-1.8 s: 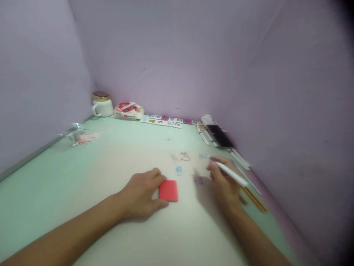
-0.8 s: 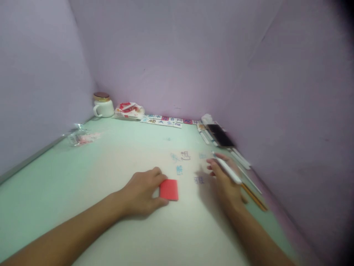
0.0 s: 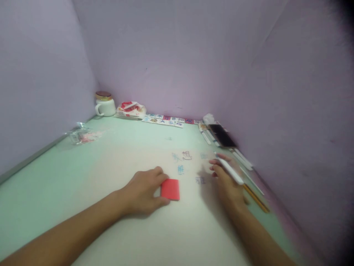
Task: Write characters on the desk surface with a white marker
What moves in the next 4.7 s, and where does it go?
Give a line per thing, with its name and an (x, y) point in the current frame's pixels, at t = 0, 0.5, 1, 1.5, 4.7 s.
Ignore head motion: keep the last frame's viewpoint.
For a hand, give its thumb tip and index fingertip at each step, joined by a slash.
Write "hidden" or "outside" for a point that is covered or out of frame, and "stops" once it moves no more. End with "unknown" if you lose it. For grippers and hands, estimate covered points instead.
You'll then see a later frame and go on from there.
white marker with light blue band: (229, 169) (229, 169) (229, 170) (227, 171) (279, 185)
right hand: (214, 164)/(217, 154) (214, 164)/(217, 154) (213, 163)/(215, 155) (211, 165)/(212, 156) (233, 161)/(234, 156)

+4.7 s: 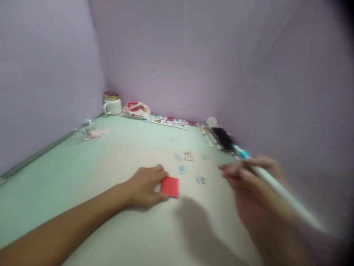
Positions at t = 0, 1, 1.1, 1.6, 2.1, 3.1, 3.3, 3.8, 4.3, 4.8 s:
white marker with light blue band: (274, 185) (208, 170) (208, 171) (225, 172) (225, 169) (221, 162) (215, 162) (211, 167) (202, 162) (213, 155)
right hand: (232, 161)/(233, 157) (195, 169)/(196, 171) (196, 168)/(197, 174) (209, 165)/(210, 172) (210, 164)/(210, 168) (207, 158)/(207, 160) (204, 158)/(204, 162) (198, 165)/(197, 167) (195, 160)/(192, 159) (202, 151)/(199, 147)

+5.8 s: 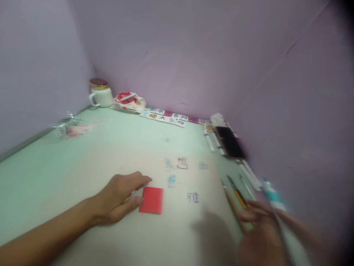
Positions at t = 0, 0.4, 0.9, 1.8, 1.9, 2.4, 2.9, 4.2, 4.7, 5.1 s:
white marker with light blue band: (224, 199) (204, 190) (163, 178) (169, 173) (172, 179) (153, 203) (153, 210) (135, 224) (193, 169) (205, 144)
small white marker cap: hidden hidden (126, 184) (125, 176) (124, 176) hidden hidden (114, 216) (180, 155) (197, 138)
left hand: (139, 198)/(151, 184) (138, 192)/(149, 186) (126, 167)/(140, 173) (121, 159)/(136, 160) (120, 157)/(137, 161) (115, 163)/(146, 168) (132, 203)/(149, 174) (134, 179)/(146, 194) (128, 164)/(134, 169) (134, 169)/(137, 176)

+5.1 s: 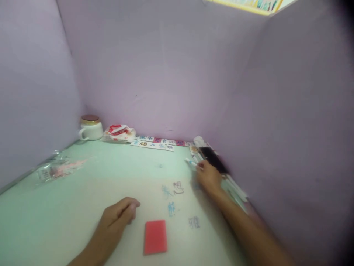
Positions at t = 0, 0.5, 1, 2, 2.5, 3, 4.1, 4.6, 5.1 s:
white marker with light blue band: (195, 165) (195, 165) (195, 165) (195, 165) (195, 165) (195, 165) outside (183, 230) (182, 163)
small white marker cap: (188, 160) (188, 157) (188, 157) (188, 157) (188, 157) (188, 157) outside (159, 222) (172, 161)
left hand: (134, 203)/(137, 211) (138, 208)/(139, 214) (139, 209)/(139, 210) (140, 214)/(141, 213) (142, 217)/(143, 216) (146, 224)/(145, 221) outside (157, 223)/(152, 230) (173, 159)/(168, 163)
right hand: (199, 166)/(199, 166) (204, 165)/(203, 166) (257, 211)/(255, 213) (246, 227)/(245, 225) (247, 225)/(248, 222) (245, 219)/(244, 218) unknown

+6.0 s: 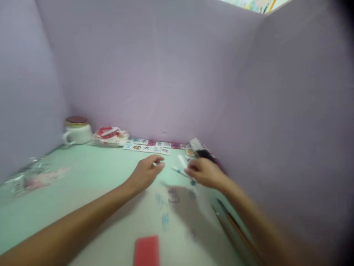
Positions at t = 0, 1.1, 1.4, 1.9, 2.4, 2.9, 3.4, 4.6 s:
red square paper pad: (147, 251) (147, 251) (147, 251) (147, 251) outside outside outside outside
white marker with dark blue band: (188, 171) outside (276, 255) (221, 244) (235, 240) (237, 251) outside outside
left hand: (164, 164)/(165, 161) outside outside outside/(137, 237) outside outside/(142, 263) outside outside
right hand: (186, 171)/(191, 176) outside (250, 240)/(252, 263) (204, 239)/(199, 227) (223, 225)/(217, 233) (215, 237)/(215, 242) outside outside

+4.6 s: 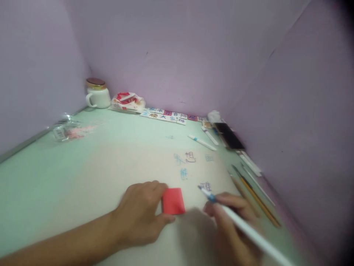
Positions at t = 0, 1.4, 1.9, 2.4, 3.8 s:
white marker with dark blue band: (243, 226) (234, 203) (206, 196) (205, 202) (200, 199)
right hand: (214, 206)/(216, 203) (209, 187)/(205, 189) (185, 186)/(185, 195) (183, 191)/(185, 195) (181, 190)/(180, 196)

